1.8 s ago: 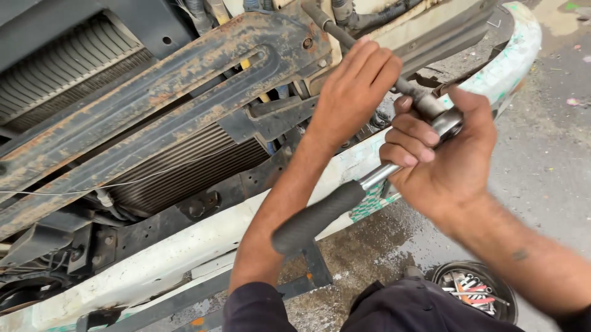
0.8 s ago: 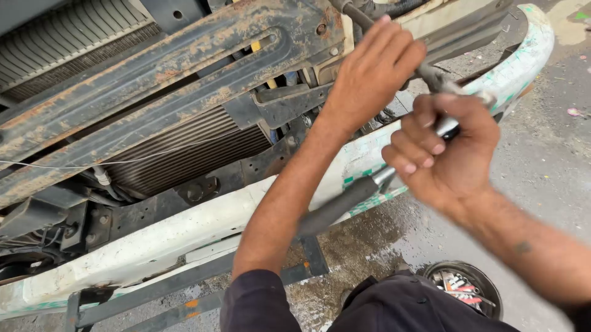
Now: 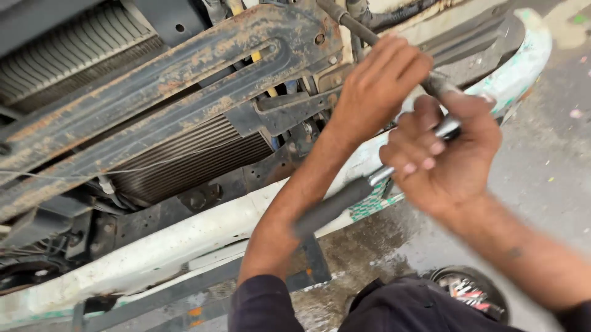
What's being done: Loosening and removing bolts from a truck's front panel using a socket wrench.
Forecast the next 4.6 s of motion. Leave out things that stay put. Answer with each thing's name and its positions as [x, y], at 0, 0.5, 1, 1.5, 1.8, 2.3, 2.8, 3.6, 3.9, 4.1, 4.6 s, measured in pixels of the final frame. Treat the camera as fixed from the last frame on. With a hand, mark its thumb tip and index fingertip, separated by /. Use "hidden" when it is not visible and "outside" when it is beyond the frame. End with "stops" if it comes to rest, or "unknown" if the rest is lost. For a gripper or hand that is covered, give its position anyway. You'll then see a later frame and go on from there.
ratchet socket wrench with long extension and black grip: [446, 94] [437, 116] [424, 125] [450, 102] [436, 119] [442, 116] [456, 109] [464, 93] [439, 129] [458, 101] [451, 116]
left hand: [413, 76]/[423, 60] [408, 83]/[412, 71] [406, 82]/[409, 65] [409, 74]/[419, 53] [404, 86]/[411, 75] [404, 79]/[419, 58] [410, 76]/[423, 61] [399, 71]/[417, 50] [401, 78]/[416, 59] [398, 74]/[411, 52] [393, 75]/[406, 53]
right hand: [413, 156]/[435, 138] [421, 152]/[451, 130] [410, 148]/[424, 131] [407, 144]/[428, 121] [416, 147]/[432, 130] [435, 143]/[451, 122] [429, 163]/[456, 141] [429, 139]/[442, 102] [430, 145]/[427, 123] [420, 142]/[426, 108] [428, 141]/[431, 101]

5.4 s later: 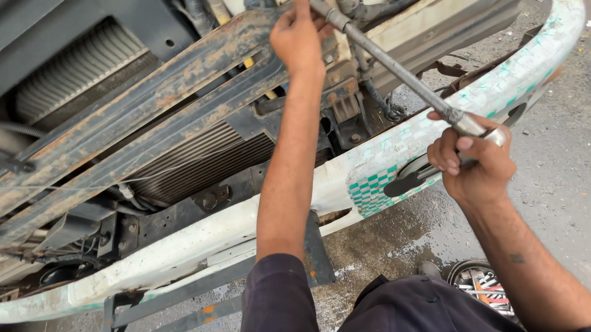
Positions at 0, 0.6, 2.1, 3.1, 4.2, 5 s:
ratchet socket wrench with long extension and black grip: [469, 127] outside [421, 157] [400, 159] [396, 158] [408, 160]
left hand: outside/[309, 1] outside [357, 104]/[357, 92] unknown
right hand: [462, 144]/[434, 121] outside/[565, 117] [408, 168]/[397, 147] [399, 164]/[372, 146] [394, 161]/[369, 141] [384, 170]/[385, 156]

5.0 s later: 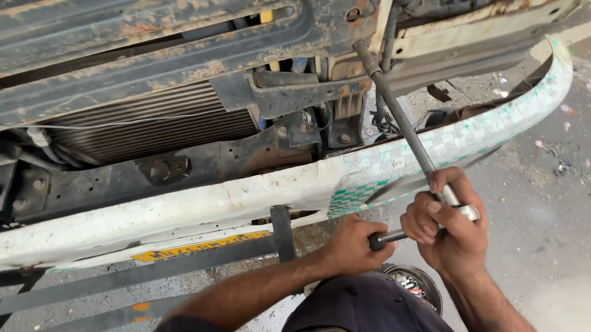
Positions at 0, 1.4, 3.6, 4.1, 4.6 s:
ratchet socket wrench with long extension and black grip: [449, 196] [411, 206] hidden hidden hidden
left hand: [394, 245]/[385, 243] [394, 234]/[389, 211] unknown
right hand: [432, 208]/[434, 191] [395, 220]/[404, 183] unknown

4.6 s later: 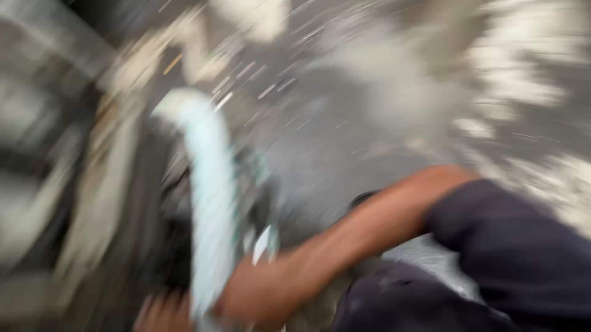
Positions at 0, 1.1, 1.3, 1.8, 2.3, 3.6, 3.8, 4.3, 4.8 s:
ratchet socket wrench with long extension and black grip: hidden [216, 283] [219, 280] [216, 279] [219, 285] [213, 283] [214, 281] [204, 285] [220, 269]
right hand: [250, 316]/[234, 293] [211, 311]/[215, 291] [221, 311]/[215, 284] [218, 311]/[209, 288] [220, 319]/[214, 289] [217, 307]/[212, 289] [222, 315]/[211, 294] [213, 319]/[206, 295] [241, 289]/[234, 263]

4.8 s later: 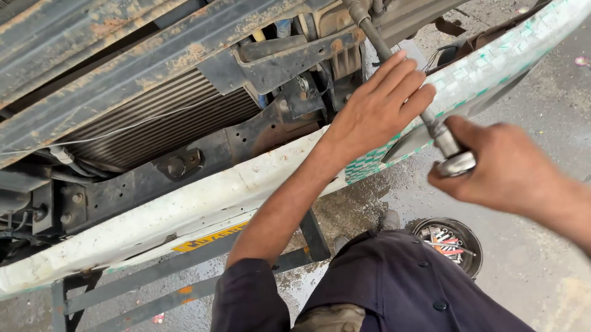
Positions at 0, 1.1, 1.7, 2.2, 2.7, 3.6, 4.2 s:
ratchet socket wrench with long extension and black grip: [448, 148] [437, 148] [444, 152] [420, 166] [446, 155] [418, 172] [471, 157]
left hand: [417, 100]/[422, 91] [413, 103]/[419, 94] [398, 227]/[391, 202] [450, 201]/[452, 182] [332, 217]/[320, 191] outside [343, 241]/[335, 213]
right hand: [420, 176]/[444, 156] [415, 172]/[415, 151] [424, 169]/[411, 162] [407, 188]/[427, 160] [473, 152]/[414, 141] [410, 198]/[434, 178] [512, 146]/[402, 129]

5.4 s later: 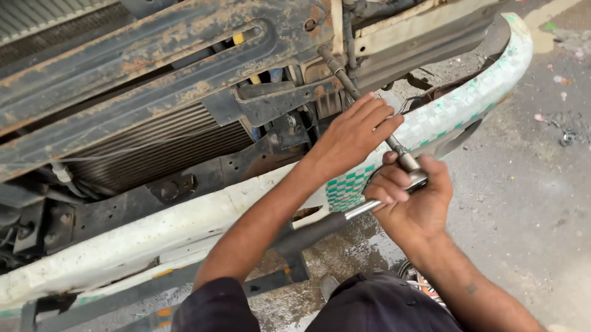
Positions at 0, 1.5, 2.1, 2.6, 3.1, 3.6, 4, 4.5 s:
ratchet socket wrench with long extension and black grip: [410, 165] [386, 167] [406, 164] [388, 170] [389, 175] [401, 176] [379, 165] [399, 177]
left hand: [379, 130]/[397, 113] [381, 141]/[385, 135] [397, 130]/[403, 126] [415, 156]/[396, 149] [406, 161]/[392, 158] [422, 158]/[405, 157] [416, 160]/[395, 159] [423, 153]/[403, 154]
right hand: [395, 178]/[383, 170] [402, 186]/[415, 166] [336, 223]/[345, 236] [374, 209]/[355, 218] [583, 82]/[565, 108] [267, 257]/[256, 239] [386, 177]/[383, 165] [464, 128]/[477, 138]

